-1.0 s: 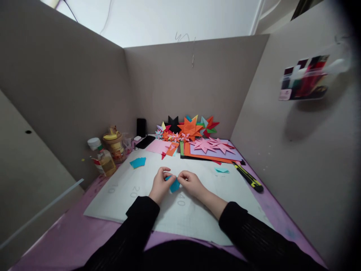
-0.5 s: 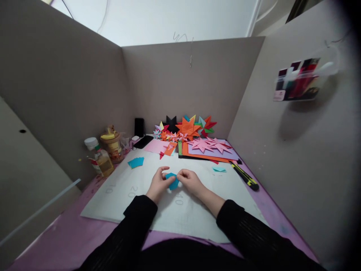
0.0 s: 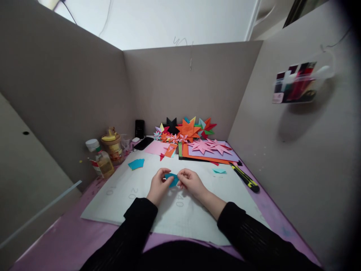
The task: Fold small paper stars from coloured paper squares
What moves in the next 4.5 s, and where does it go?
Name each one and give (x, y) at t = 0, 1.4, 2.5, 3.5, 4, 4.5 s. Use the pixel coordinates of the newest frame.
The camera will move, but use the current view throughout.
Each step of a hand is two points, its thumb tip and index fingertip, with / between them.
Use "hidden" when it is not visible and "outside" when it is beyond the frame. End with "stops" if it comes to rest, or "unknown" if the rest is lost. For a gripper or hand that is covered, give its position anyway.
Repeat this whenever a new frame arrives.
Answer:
small blue folded paper: (173, 179) (175, 175) (178, 169) stops
left hand: (173, 176)/(170, 171) (174, 176)/(169, 169) (176, 179)/(176, 177) (175, 177)/(173, 178) stops
right hand: (178, 175)/(178, 177) (181, 183)/(175, 178) (180, 177)/(181, 175) (178, 174)/(181, 174) stops

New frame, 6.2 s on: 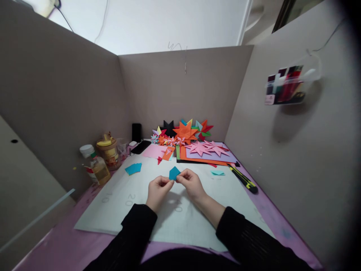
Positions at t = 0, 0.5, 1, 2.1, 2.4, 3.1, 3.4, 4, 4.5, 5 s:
small blue folded paper: (174, 174) (174, 173) (174, 173) (180, 169) (176, 172) (175, 174) (171, 171) (171, 174) (174, 188) (170, 183)
left hand: (173, 181)/(171, 184) (173, 181)/(170, 185) (173, 180)/(162, 179) (173, 182)/(166, 182) (175, 181)/(174, 183) (175, 182)/(175, 187) (171, 180)/(172, 185) (176, 184)/(176, 189) (173, 182)/(170, 175) (171, 181)/(168, 172)
right hand: (177, 176)/(180, 178) (177, 177)/(179, 179) (178, 176)/(185, 173) (179, 171)/(182, 177) (175, 175)/(180, 182) (174, 177)/(178, 184) (183, 170)/(184, 174) (175, 176)/(177, 180) (178, 183)/(176, 181) (176, 185)/(177, 181)

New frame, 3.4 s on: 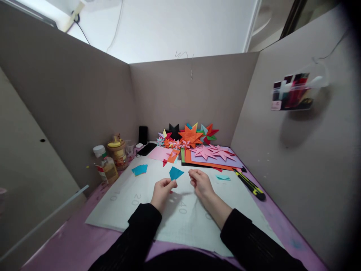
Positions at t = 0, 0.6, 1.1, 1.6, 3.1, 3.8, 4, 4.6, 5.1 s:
small blue folded paper: (176, 173) (176, 176) (179, 189) (175, 184) (176, 177) (175, 176) stops
left hand: (176, 181)/(176, 186) (181, 185)/(181, 190) (178, 183)/(175, 177) (176, 183)/(173, 174) (178, 183)/(177, 182) (178, 182)/(177, 182) (177, 181)/(176, 182) (176, 179)/(173, 183) (174, 179)/(171, 183)
right hand: (187, 172)/(189, 176) (180, 178)/(182, 182) (183, 185)/(181, 183) (180, 187)/(182, 183) (182, 184)/(181, 183) (182, 181)/(182, 181) (181, 180)/(181, 180) (181, 180)/(181, 181) (181, 178)/(184, 178)

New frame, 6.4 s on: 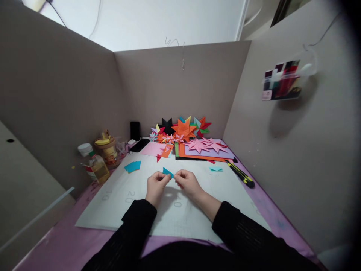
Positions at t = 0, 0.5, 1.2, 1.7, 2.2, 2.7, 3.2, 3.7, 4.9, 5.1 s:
small blue folded paper: (168, 172) (168, 173) (168, 172) (170, 175) (168, 175) (169, 176) (167, 179) (169, 182) (169, 178) (169, 178)
left hand: (168, 175)/(165, 179) (170, 176)/(163, 174) (171, 177)/(169, 181) (167, 175)/(166, 180) (172, 179)/(170, 182) (163, 173)/(162, 175) (160, 171)/(159, 172) (166, 181)/(170, 181) (171, 181)/(171, 180) (172, 181)/(172, 180)
right hand: (176, 175)/(177, 179) (173, 177)/(175, 180) (173, 176)/(175, 181) (171, 181)/(176, 185) (172, 181)/(176, 185) (173, 182)/(176, 186) (172, 186)/(174, 190) (175, 180)/(174, 179) stops

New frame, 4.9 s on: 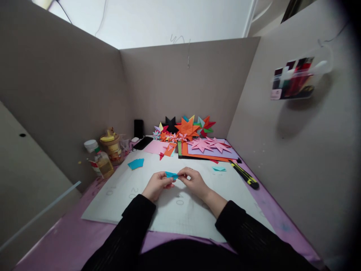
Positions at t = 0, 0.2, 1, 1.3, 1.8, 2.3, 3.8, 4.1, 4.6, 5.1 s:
small blue folded paper: (172, 175) (172, 176) (173, 175) (174, 176) (171, 176) (171, 177) (179, 170) (179, 172) stops

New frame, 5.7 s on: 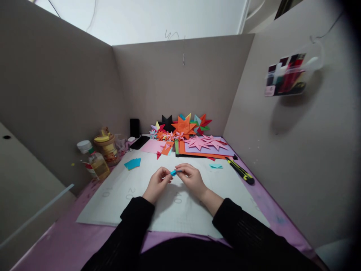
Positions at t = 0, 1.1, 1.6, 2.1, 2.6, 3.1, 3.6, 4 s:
left hand: (172, 175)/(170, 176) (172, 176)/(172, 174) (169, 174)/(170, 175) (171, 174)/(171, 176) (171, 175)/(172, 178) (171, 175)/(172, 178) (169, 174)/(170, 178) (164, 169)/(165, 172)
right hand: (178, 172)/(176, 172) (177, 174)/(178, 166) (175, 174)/(174, 170) (175, 172)/(174, 174) (174, 173)/(174, 167) (178, 173)/(175, 166) (180, 171)/(181, 162) (175, 171)/(177, 165)

